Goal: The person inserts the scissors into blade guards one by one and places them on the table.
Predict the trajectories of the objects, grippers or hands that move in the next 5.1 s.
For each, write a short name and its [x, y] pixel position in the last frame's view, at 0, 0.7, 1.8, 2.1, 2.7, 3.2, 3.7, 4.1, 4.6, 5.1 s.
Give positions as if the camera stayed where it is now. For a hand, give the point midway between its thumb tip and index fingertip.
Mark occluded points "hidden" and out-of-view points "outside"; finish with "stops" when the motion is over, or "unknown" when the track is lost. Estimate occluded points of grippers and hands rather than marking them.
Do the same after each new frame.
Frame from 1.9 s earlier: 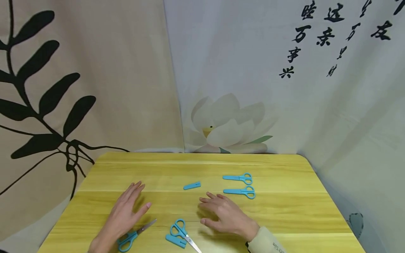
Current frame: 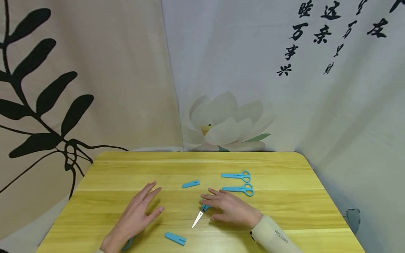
blue-handled scissors: [204, 210] [207, 208] [214, 203] [218, 205] [220, 205] [223, 204] [225, 201] [225, 199] stops
blue plastic blade guard: [175, 239] [175, 239] [175, 239] [175, 239] [176, 237] [178, 232] [185, 212] [189, 200] [191, 198] [193, 199]
left hand: [159, 198] [155, 200] [175, 228] [175, 231] [177, 236] [177, 233] [183, 213] [185, 199] [188, 195] [190, 197]
right hand: [202, 210] [200, 210] [209, 205] [213, 206] [216, 206] [218, 206] [221, 203] [220, 200] [217, 199] [216, 199]

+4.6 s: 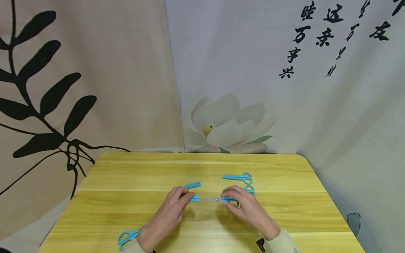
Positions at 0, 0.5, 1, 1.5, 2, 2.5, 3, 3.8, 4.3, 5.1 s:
blue-handled scissors: [223, 200] [223, 200] [222, 199] [221, 197] [218, 199] [216, 199] [216, 197] [215, 197] stops
blue plastic blade guard: [192, 199] [195, 200] [198, 199] [200, 198] [201, 199] [202, 198] [203, 197] stops
left hand: [190, 196] [191, 199] [194, 198] [197, 197] [198, 199] [198, 198] [199, 197] stops
right hand: [218, 201] [218, 200] [218, 198] [217, 198] [213, 199] [212, 199] [211, 198] [209, 197] stops

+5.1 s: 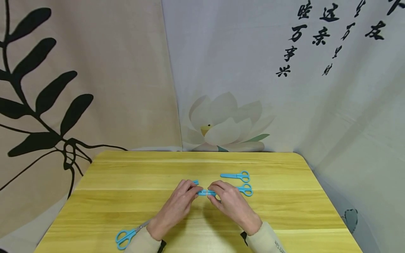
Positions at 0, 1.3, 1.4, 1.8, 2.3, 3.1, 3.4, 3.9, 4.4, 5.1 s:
blue-handled scissors: [211, 193] [212, 195] [212, 195] [211, 195] [211, 196] [217, 204] [232, 202] [243, 204] stops
blue plastic blade guard: [201, 193] [200, 195] [200, 195] [200, 195] [201, 196] [207, 206] [221, 203] [233, 203] stops
left hand: [197, 193] [195, 197] [195, 198] [195, 198] [197, 198] [200, 203] [192, 200] [186, 199] [183, 198] [153, 193]
right hand: [204, 194] [206, 196] [206, 196] [205, 196] [205, 197] [215, 205] [228, 203] [239, 204] [238, 206] [233, 199]

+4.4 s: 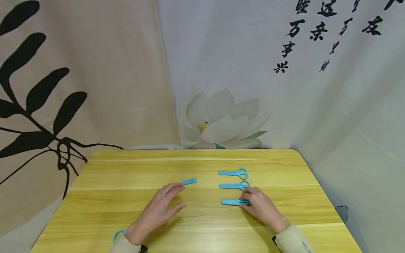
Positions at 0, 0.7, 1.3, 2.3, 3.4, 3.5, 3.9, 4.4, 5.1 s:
blue-handled scissors: [121, 234] [121, 234] [121, 234] [130, 232] [181, 210] [182, 210] [184, 212] [182, 216] [198, 208]
left hand: [181, 196] [151, 192] [125, 195] [103, 197] [132, 188] [134, 188] [138, 187] [137, 187] [161, 186]
right hand: [236, 203] [232, 197] [198, 202] [130, 249] [177, 221] [180, 220] [178, 235] [173, 221] [192, 210]

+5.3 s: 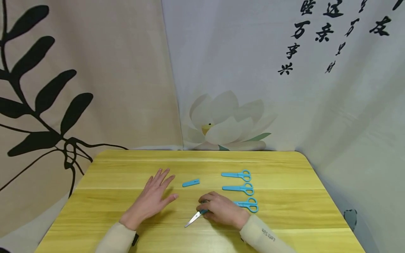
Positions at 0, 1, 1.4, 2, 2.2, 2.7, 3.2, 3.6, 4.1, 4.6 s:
blue-handled scissors: [202, 212] [213, 212] [217, 209] [218, 204] [220, 200] [223, 195] [223, 193] [222, 194] [219, 196] [216, 197]
blue plastic blade guard: [191, 183] [192, 183] [193, 183] [193, 185] [194, 186] [194, 187] [194, 191] [193, 192] [195, 194] [195, 196]
left hand: [172, 185] [192, 184] [193, 185] [191, 185] [192, 186] [193, 188] [194, 192] [193, 193] [194, 195] [195, 197]
right hand: [197, 213] [208, 212] [214, 209] [215, 203] [215, 201] [219, 195] [219, 193] [218, 194] [215, 197] [212, 197]

